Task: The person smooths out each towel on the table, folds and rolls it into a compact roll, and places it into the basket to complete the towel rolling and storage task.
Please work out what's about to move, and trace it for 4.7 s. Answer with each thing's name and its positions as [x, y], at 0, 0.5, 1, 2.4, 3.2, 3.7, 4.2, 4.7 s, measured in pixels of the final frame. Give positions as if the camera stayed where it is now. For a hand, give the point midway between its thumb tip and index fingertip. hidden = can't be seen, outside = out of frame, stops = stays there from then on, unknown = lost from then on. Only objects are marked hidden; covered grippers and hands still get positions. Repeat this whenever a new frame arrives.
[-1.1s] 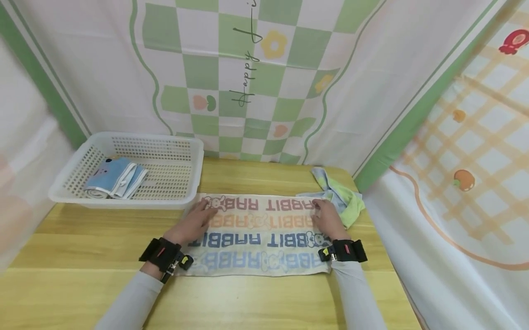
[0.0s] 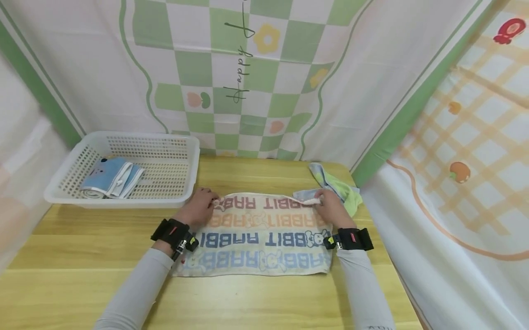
white towel with RABBIT lettering: [258, 233] [258, 234] [260, 235] [259, 237] [261, 240] [259, 245] [262, 235] [264, 234]
left hand: [225, 201] [225, 203] [226, 206] [219, 202] [227, 208] [219, 208] [212, 196] [212, 219]
right hand: [324, 200] [334, 214] [339, 218] [316, 205] [331, 211] [342, 213] [351, 204] [341, 226]

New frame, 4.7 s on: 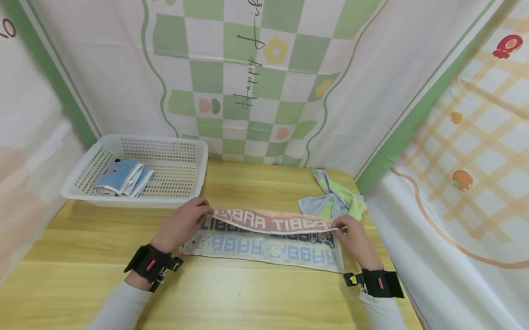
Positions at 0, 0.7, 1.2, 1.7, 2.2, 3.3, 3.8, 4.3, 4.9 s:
white towel with RABBIT lettering: [268, 237] [264, 240] [264, 241] [264, 241] [266, 241] [282, 239] [287, 239] [289, 239] [280, 238]
left hand: [218, 219] [209, 252] [208, 255] [207, 258] [221, 237] [239, 225] [238, 223] [237, 219] [240, 218]
right hand: [344, 231] [339, 266] [339, 273] [330, 254] [329, 252] [359, 246] [368, 248] [371, 245] [344, 211]

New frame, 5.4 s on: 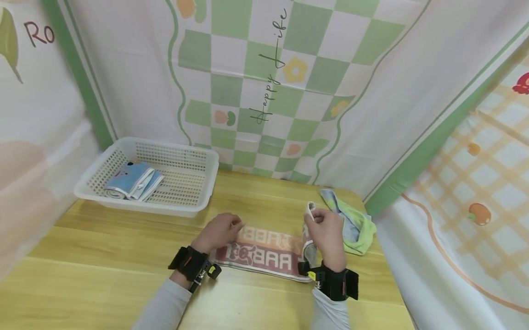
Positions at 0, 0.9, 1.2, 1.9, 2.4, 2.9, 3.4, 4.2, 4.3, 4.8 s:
white towel with RABBIT lettering: [271, 252] [255, 248] [252, 244] [245, 246] [247, 245] [246, 237] [249, 235] [254, 227] [255, 226] [257, 224]
left hand: [252, 226] [268, 232] [256, 230] [220, 240] [235, 236] [247, 244] [250, 230] [257, 233] stops
right hand: [316, 218] [259, 228] [253, 233] [274, 247] [271, 247] [268, 246] [267, 251] [263, 254] [262, 254] [270, 263]

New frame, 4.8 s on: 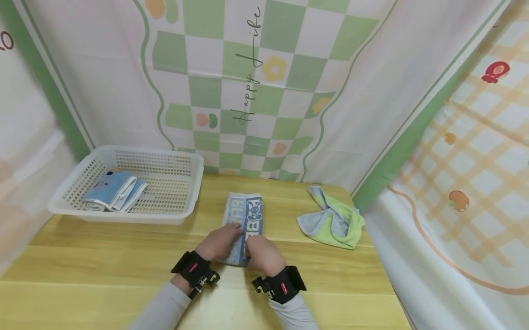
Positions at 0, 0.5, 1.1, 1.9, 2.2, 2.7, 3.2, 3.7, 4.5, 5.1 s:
white towel with RABBIT lettering: [246, 225] [243, 222] [244, 219] [242, 216] [245, 221] [243, 220] [246, 227] [244, 225] [244, 230] [245, 237]
left hand: [245, 238] [245, 258] [245, 244] [245, 242] [244, 241] [245, 234] [247, 236] [247, 232] [252, 229] [251, 237]
right hand: [260, 264] [254, 256] [258, 246] [257, 240] [257, 238] [261, 238] [259, 238] [258, 237] [257, 232] [257, 236]

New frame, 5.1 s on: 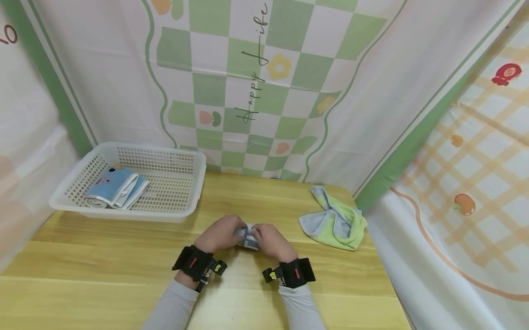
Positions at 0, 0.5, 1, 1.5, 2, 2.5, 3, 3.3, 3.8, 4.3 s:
white towel with RABBIT lettering: [247, 237] [246, 235] [249, 233] [247, 231] [204, 187] [147, 171] [138, 171] [139, 175] [140, 178] [134, 194]
left hand: [253, 237] [255, 230] [254, 237] [251, 236] [211, 194] [157, 167] [145, 164] [143, 171] [146, 178] [168, 161]
right hand: [260, 236] [258, 237] [260, 237] [255, 233] [225, 185] [194, 197] [195, 200] [196, 201] [196, 201] [218, 194]

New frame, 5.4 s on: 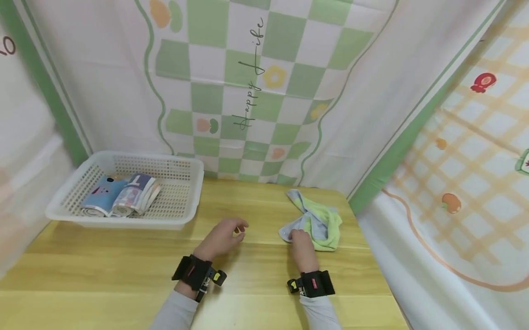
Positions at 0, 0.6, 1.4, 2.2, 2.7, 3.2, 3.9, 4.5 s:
green and gray towel: [314, 222] [280, 234] [260, 240] [254, 231] [257, 240] [262, 241] [270, 238] [268, 232]
left hand: [255, 233] [256, 256] [250, 223] [231, 200] [260, 224] [268, 241] [234, 226] [228, 208]
right hand: [300, 243] [249, 257] [277, 255] [297, 229] [301, 226] [285, 234] [327, 219] [347, 252]

